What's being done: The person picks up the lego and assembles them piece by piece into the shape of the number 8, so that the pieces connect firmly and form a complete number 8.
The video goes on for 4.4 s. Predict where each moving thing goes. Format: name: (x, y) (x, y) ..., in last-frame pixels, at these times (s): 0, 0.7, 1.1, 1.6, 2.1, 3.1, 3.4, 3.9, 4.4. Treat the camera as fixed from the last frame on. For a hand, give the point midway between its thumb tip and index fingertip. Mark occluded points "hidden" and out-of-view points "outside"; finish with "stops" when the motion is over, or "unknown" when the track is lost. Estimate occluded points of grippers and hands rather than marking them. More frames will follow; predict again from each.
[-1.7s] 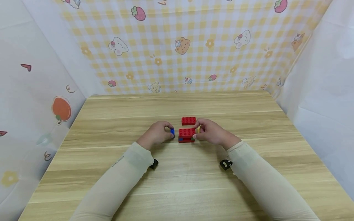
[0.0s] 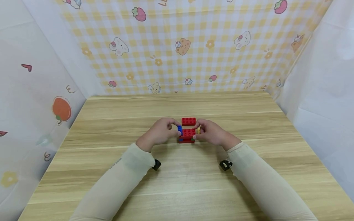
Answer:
right hand: (192, 134) (192, 134) (192, 134) (192, 134) (192, 134) (194, 132) (198, 129) (198, 132) (198, 132)

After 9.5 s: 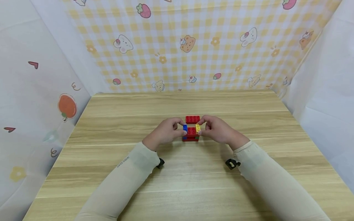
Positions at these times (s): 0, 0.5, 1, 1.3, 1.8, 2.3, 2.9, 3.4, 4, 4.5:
right hand: (196, 130) (196, 130) (196, 128) (197, 123) (199, 116) (197, 113) (195, 114) (195, 117) (196, 120) (197, 120)

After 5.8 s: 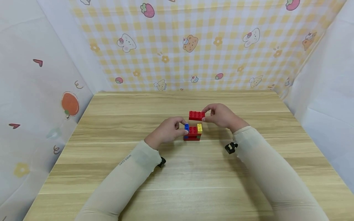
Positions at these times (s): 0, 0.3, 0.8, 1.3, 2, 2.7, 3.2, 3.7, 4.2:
long red lego brick: (197, 115) (197, 115) (198, 115) (196, 118) (194, 122) stops
left hand: (186, 130) (186, 130) (186, 130) (186, 130) (186, 130) (186, 129) (186, 123) stops
right hand: (201, 117) (201, 116) (202, 117) (201, 119) (199, 124) stops

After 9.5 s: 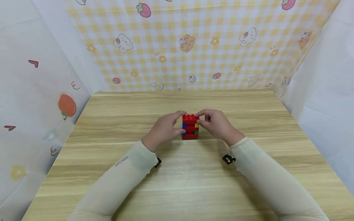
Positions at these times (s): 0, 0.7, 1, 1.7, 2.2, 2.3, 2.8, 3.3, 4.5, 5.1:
left hand: (184, 122) (184, 125) (184, 125) (182, 126) (183, 128) (184, 129) (185, 131) (183, 131) (182, 128) (182, 127)
right hand: (194, 120) (194, 116) (194, 116) (193, 124) (194, 129) (194, 129) (194, 132) (194, 132) (193, 128) (193, 127)

